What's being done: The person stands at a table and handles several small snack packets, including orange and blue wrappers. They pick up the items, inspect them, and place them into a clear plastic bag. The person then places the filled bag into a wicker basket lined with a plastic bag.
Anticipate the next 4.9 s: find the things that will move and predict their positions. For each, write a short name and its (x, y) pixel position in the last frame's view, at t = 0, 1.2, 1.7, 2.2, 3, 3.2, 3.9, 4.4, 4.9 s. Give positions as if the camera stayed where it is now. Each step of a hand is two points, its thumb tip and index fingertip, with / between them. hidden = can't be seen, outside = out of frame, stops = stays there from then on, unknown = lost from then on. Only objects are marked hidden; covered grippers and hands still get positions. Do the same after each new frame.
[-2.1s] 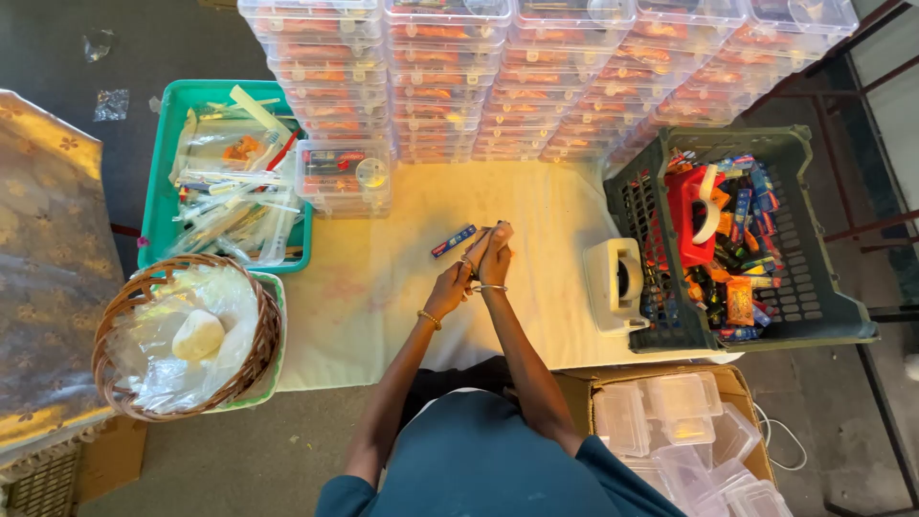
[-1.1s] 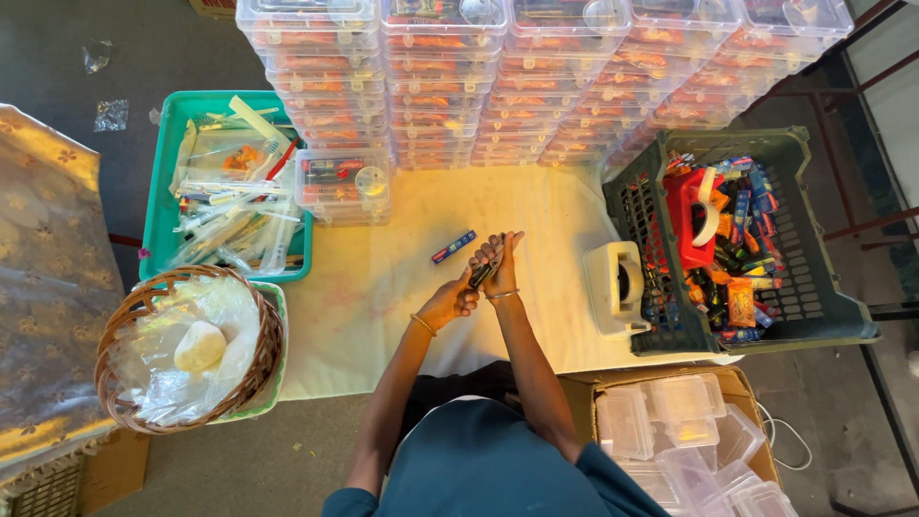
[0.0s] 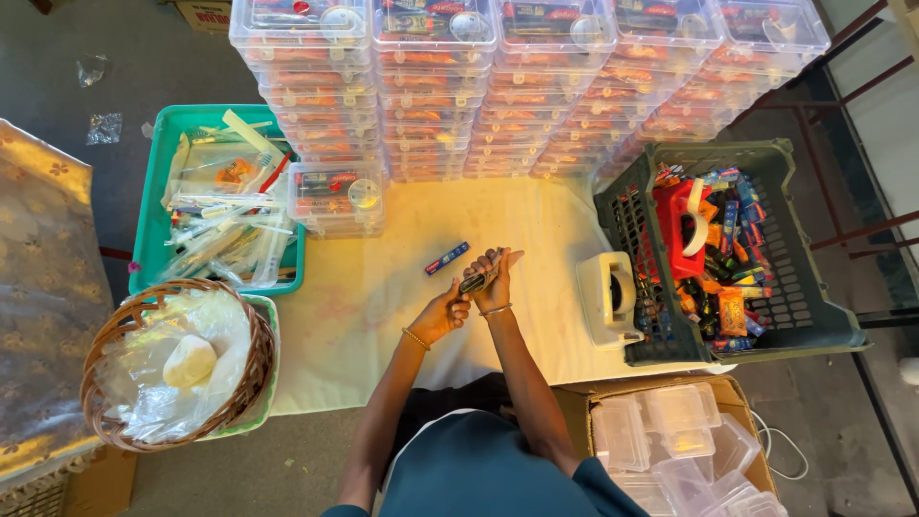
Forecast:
small dark green bottle: (472, 283) (463, 282) (462, 278) (467, 278) (445, 285) (458, 300) (439, 288) (436, 293) (434, 298)
small brown wiping pad: (504, 261) (492, 254) (489, 260) (495, 262) (462, 298) (460, 297) (448, 291) (456, 285) (452, 303)
left hand: (454, 276)/(464, 299) (471, 288)/(463, 283) (458, 270)/(467, 289) (471, 295)/(441, 261) (434, 268)/(439, 258) (451, 278)/(456, 266) (439, 274)/(439, 267) (445, 273)/(441, 269) (443, 292)/(442, 289)
right hand: (511, 248)/(494, 257) (482, 246)/(474, 251) (475, 248)/(467, 251) (487, 247)/(474, 256) (455, 278)/(448, 306) (450, 277)/(444, 288) (443, 282)/(438, 291) (444, 300)/(465, 280) (446, 320)/(460, 294)

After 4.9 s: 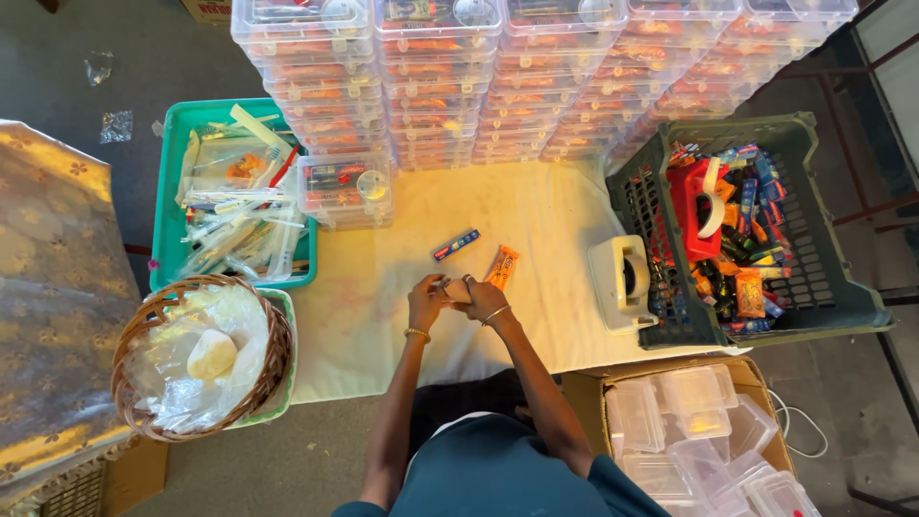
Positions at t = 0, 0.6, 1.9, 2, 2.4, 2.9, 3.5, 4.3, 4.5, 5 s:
small dark green bottle: (438, 286) (442, 295) (442, 265) (446, 264) (451, 262) (441, 250) (460, 279) (465, 267) (466, 258) (433, 241)
small brown wiping pad: (457, 290) (464, 296) (470, 275) (473, 279) (478, 269) (464, 278) (474, 280) (485, 267) (484, 267) (488, 254)
left hand: (447, 280)/(447, 277) (448, 285)/(446, 289) (421, 254)/(429, 252) (425, 257)/(431, 250) (427, 253)/(437, 251) (441, 254)/(446, 250) (464, 264)/(461, 278) (457, 259)/(457, 254) (454, 252)/(451, 238) (431, 241)/(443, 245)
right hand: (450, 308)/(465, 281) (458, 310)/(472, 288) (458, 271)/(470, 258) (470, 258)/(476, 261) (483, 253)/(478, 263) (455, 271)/(460, 264) (470, 265)/(474, 265) (485, 253)/(487, 271) (493, 248)/(486, 263) (489, 254)/(496, 236)

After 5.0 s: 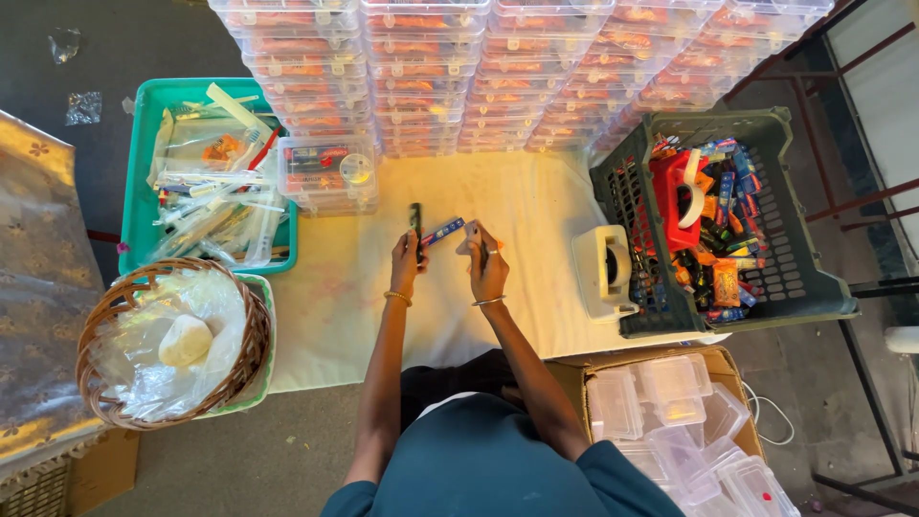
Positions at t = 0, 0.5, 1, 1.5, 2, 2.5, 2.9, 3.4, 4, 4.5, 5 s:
small dark green bottle: (415, 230) (454, 265) (462, 270) (431, 266) (390, 248) stops
orange packet: (498, 244) (498, 244) (498, 244) (498, 244) (498, 244) (476, 261) (460, 273) (440, 288) (475, 281) (505, 275) hidden
small brown wiping pad: (470, 241) (464, 260) (477, 262) (443, 269) (493, 253) (450, 273) (427, 260) (447, 250) (451, 261) (491, 252) (443, 244)
left hand: (412, 229)/(425, 234) (455, 255)/(452, 265) (461, 264)/(457, 265) (439, 250)/(434, 271) (391, 264)/(380, 251) (440, 271)/(432, 265) (404, 243)/(440, 243) (426, 246)/(454, 258) (426, 253)/(456, 248) (478, 261)/(490, 254) (426, 239)/(443, 231)
right hand: (471, 241)/(478, 224) (463, 251)/(462, 250) (478, 241)/(468, 262) (445, 264)/(449, 256) (505, 246)/(505, 245) (461, 282)/(459, 261) (435, 269)/(441, 246) (451, 253)/(456, 235) (450, 283)/(455, 274) (482, 260)/(495, 233) (448, 261)/(438, 242)

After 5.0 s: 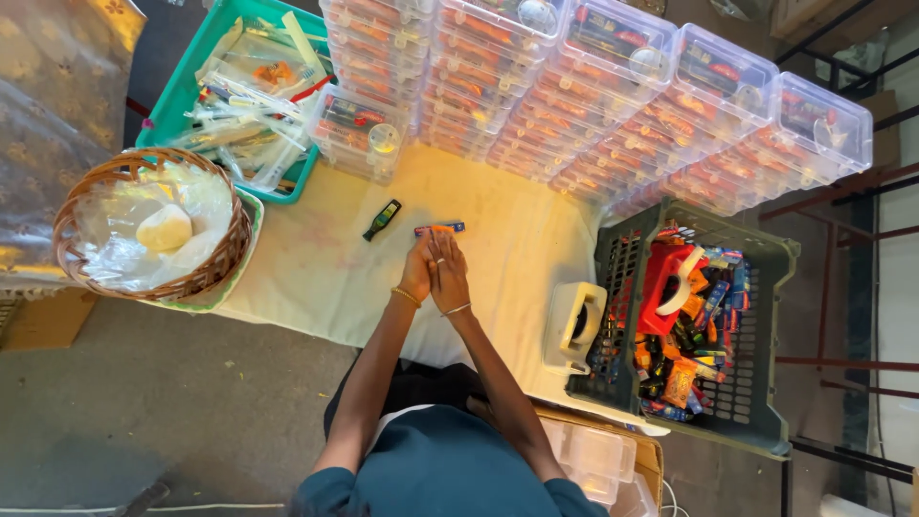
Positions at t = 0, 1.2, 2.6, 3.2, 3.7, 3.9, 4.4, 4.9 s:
small brown wiping pad: (435, 241) (409, 255) (444, 263) (440, 280) (428, 268) (424, 264) (439, 264) (435, 255)
left hand: (423, 231)/(442, 230) (413, 237)/(423, 242) (415, 263)/(422, 261) (424, 249)/(426, 252) (417, 258)/(439, 253) (404, 242)/(432, 256) (426, 248)/(453, 261) (418, 242)/(444, 252)
right hand: (433, 259)/(431, 238) (405, 248)/(418, 237) (456, 253)/(449, 246) (456, 273)/(448, 264) (432, 274)/(433, 259) (412, 281)/(413, 264) (437, 266)/(438, 255) (435, 261)/(441, 244)

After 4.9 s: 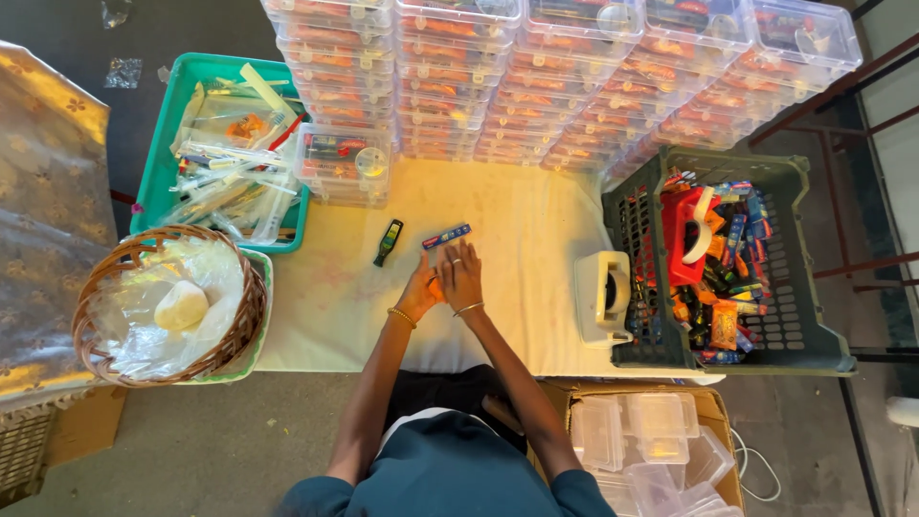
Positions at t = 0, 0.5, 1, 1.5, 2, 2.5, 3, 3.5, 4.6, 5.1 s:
orange packet: (435, 289) (440, 285) (440, 281) (438, 283) (437, 285) (436, 287) (425, 263) (416, 252) (415, 252) (425, 263)
small brown wiping pad: (444, 257) (450, 257) (450, 253) (436, 258) (450, 260) (448, 260) (454, 255) (447, 254) (443, 258) (465, 255)
left hand: (424, 250)/(451, 252) (423, 248)/(450, 264) (422, 244)/(451, 260) (427, 248)/(432, 259) (449, 266)/(453, 264) (447, 280)/(452, 260) (438, 265)/(433, 251) (422, 252)/(416, 249) (421, 251)/(422, 245) (415, 250)/(420, 242)
right hand: (446, 263)/(447, 245) (452, 256)/(452, 242) (452, 250)/(448, 238) (424, 266)/(428, 246) (445, 252)/(449, 255) (450, 248)/(450, 250) (449, 246)/(459, 252) (434, 262)/(444, 245) (429, 267)/(443, 250) (456, 240)/(466, 253)

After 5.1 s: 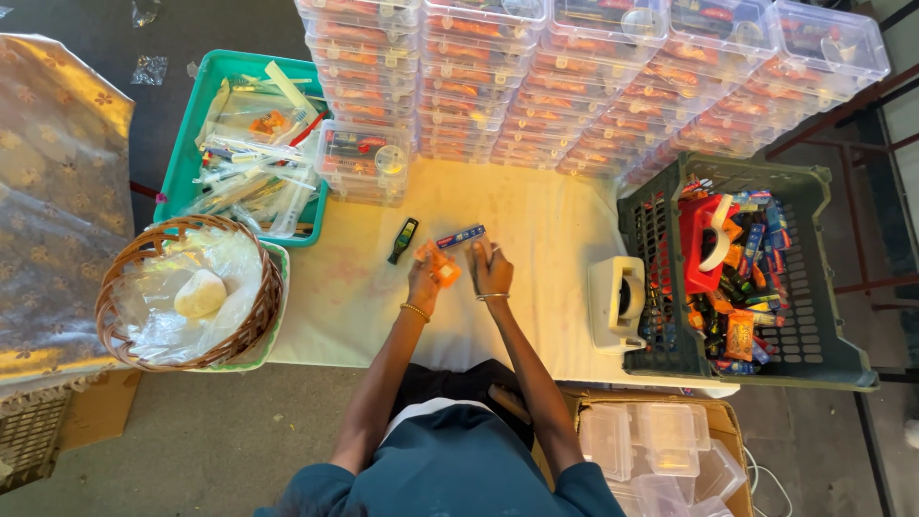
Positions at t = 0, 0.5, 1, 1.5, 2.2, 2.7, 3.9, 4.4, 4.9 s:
orange packet: (439, 264) (436, 261) (449, 283) (443, 273) (427, 244) (430, 243) (457, 289) (469, 283) (444, 289)
small brown wiping pad: (480, 258) (443, 253) (454, 251) (450, 252) (436, 264) (432, 273) (466, 266) (493, 261) (455, 270)
left hand: (431, 251)/(436, 243) (409, 236)/(451, 243) (435, 247)/(462, 258) (422, 243)/(457, 251) (394, 242)/(438, 240) (397, 240)/(433, 240) (464, 280)/(467, 272) (465, 270)/(471, 261) (451, 261)/(459, 256)
right hand: (472, 243)/(481, 256) (442, 263)/(440, 239) (456, 252)/(458, 245) (461, 254)/(458, 238) (443, 269)/(437, 249) (436, 274)/(424, 251) (473, 247)/(468, 249) (511, 244)/(504, 243) (447, 262)/(457, 272)

